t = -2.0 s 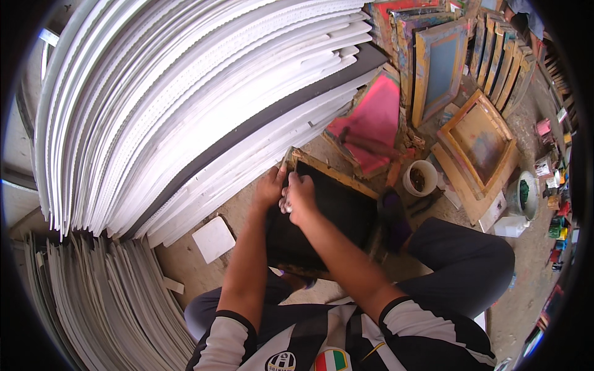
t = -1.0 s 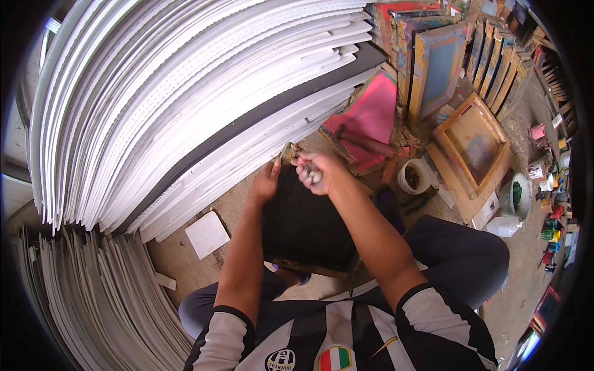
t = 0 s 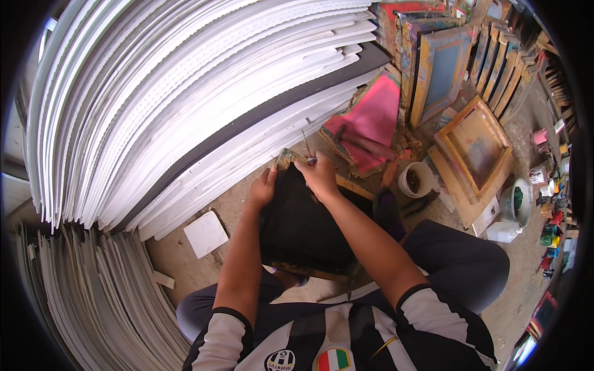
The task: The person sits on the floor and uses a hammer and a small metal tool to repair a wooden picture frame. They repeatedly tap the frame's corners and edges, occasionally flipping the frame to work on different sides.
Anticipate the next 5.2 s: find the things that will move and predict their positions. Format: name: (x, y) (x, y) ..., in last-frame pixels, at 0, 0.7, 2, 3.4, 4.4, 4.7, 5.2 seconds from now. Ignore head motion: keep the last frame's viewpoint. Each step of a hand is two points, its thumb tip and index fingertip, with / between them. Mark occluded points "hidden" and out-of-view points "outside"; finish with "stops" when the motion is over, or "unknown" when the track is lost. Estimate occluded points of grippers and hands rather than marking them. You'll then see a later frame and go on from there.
wooden frame with black screen: (311, 218) (317, 219) (310, 208) (307, 209) (331, 203) (327, 203) (318, 219)
red-handled screwdriver: (309, 155) (364, 160) (365, 171) stops
dark-handled pliers: (420, 203) (420, 203) (420, 203) (420, 203) (420, 203) (430, 200) (454, 176)
left hand: (273, 168)/(270, 168) (274, 170)/(265, 180) (265, 155)/(252, 162) (271, 163)/(258, 169) (301, 154)/(283, 142) (297, 154)/(278, 141) (295, 173)/(275, 161)
right hand: (297, 164)/(307, 157) (367, 165)/(368, 159) (395, 156)/(400, 147) (291, 174)/(304, 145) (448, 202)/(449, 202) (421, 193)/(426, 202) (440, 173)/(446, 170)

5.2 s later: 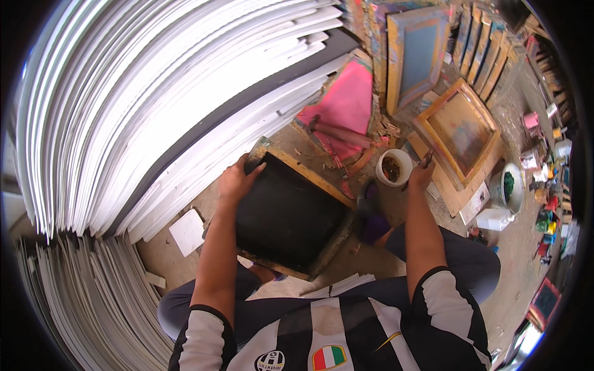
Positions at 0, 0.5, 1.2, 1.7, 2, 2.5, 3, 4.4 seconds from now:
dark-handled pliers: (426, 162) (354, 173) (296, 167) (272, 152) (261, 142) (262, 136) (264, 131) (244, 129)
left hand: (264, 167)/(245, 156) (267, 167)/(249, 155) (270, 167)/(259, 160) (276, 169)/(267, 167) (296, 164)/(301, 171) (296, 160)/(302, 167) (292, 153)/(303, 158) (257, 161)/(252, 165)
right hand: (422, 159)/(430, 156) (360, 121)/(357, 121) (317, 172)/(318, 167) (305, 165)/(304, 159) (295, 158)/(294, 154) (293, 152)/(290, 148) (299, 151)/(287, 144) (304, 151)/(292, 145)

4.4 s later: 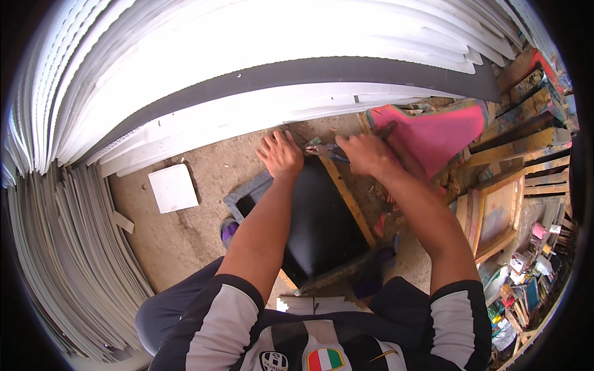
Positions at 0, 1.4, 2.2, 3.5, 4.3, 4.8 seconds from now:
dark-handled pliers: (330, 151) (431, 244) (431, 234) (342, 150) (331, 140) (331, 141)
left hand: (289, 135)/(279, 134) (434, 218)/(432, 224) (431, 229)/(428, 236) (343, 151)/(345, 158) (286, 138)/(283, 146) (284, 137)/(282, 147)
right hand: (357, 158)/(346, 141) (435, 247)/(428, 253) (436, 229)/(431, 238) (354, 159)/(335, 133) (357, 142)/(338, 125) (358, 142)/(338, 126)

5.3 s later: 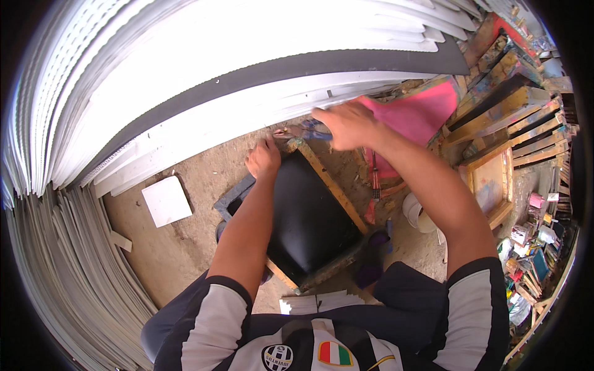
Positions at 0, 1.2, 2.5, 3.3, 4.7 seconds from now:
wooden frame with black screen: (295, 213) (311, 228) (311, 228) (287, 219) (298, 324)
dark-handled pliers: (304, 132) (447, 222) (444, 235) stops
left hand: (270, 138)/(266, 144) (429, 184)/(430, 195) (304, 188)/(292, 175) (250, 181)/(228, 170) (236, 215)/(240, 211)
right hand: (336, 138)/(324, 120) (443, 227)/(442, 225) (430, 187)/(436, 175) (339, 200)/(351, 193) (391, 288)/(377, 235)

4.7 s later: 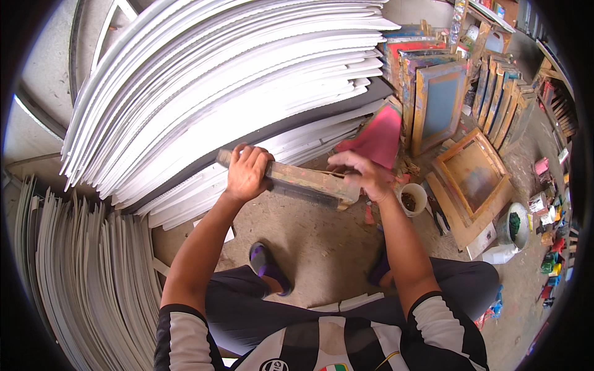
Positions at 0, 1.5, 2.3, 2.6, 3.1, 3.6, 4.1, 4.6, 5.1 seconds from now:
wooden frame with black screen: (290, 178) (297, 181) (297, 168) (296, 166) (303, 162) (307, 167) (307, 169) (310, 163) (312, 161)
left hand: (268, 175)/(270, 156) (262, 145)/(276, 156) (269, 138)/(273, 153) (267, 139)/(271, 152) (272, 142)/(281, 152) (264, 145)/(270, 150) (266, 139)/(273, 153) (273, 143)/(281, 151) (280, 145)/(276, 150)
right hand: (346, 178)/(332, 160) (278, 214)/(286, 214) (271, 196)/(276, 198) (277, 196)/(285, 201) (264, 177)/(282, 187) (268, 176)/(276, 183) (286, 181)/(291, 186) (267, 164)/(286, 169) (283, 162)/(286, 165)

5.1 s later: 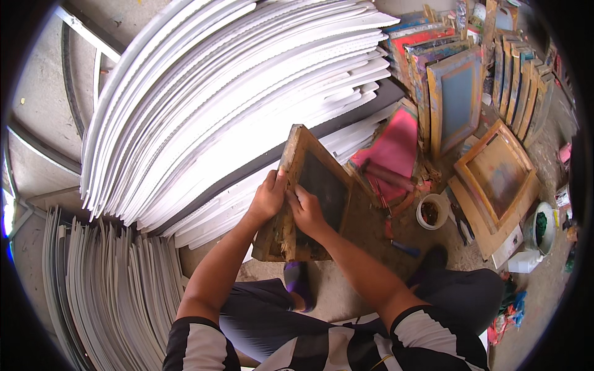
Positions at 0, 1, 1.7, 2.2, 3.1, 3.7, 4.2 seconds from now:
wooden frame with black screen: (311, 195) (306, 200) (316, 200) (298, 209) (297, 202) (300, 205) (302, 200)
left hand: (283, 173)/(281, 176) (282, 173)/(281, 179) (291, 169)/(290, 174) (288, 188)/(277, 191) (301, 157)/(293, 171) (299, 163)/(296, 165) (287, 166)/(291, 152)
right hand: (287, 191)/(291, 193) (289, 160)/(304, 168) (319, 169)/(320, 177) (317, 166)/(323, 152) (321, 155)/(332, 171) (323, 163)/(323, 175) (335, 165)/(337, 153)

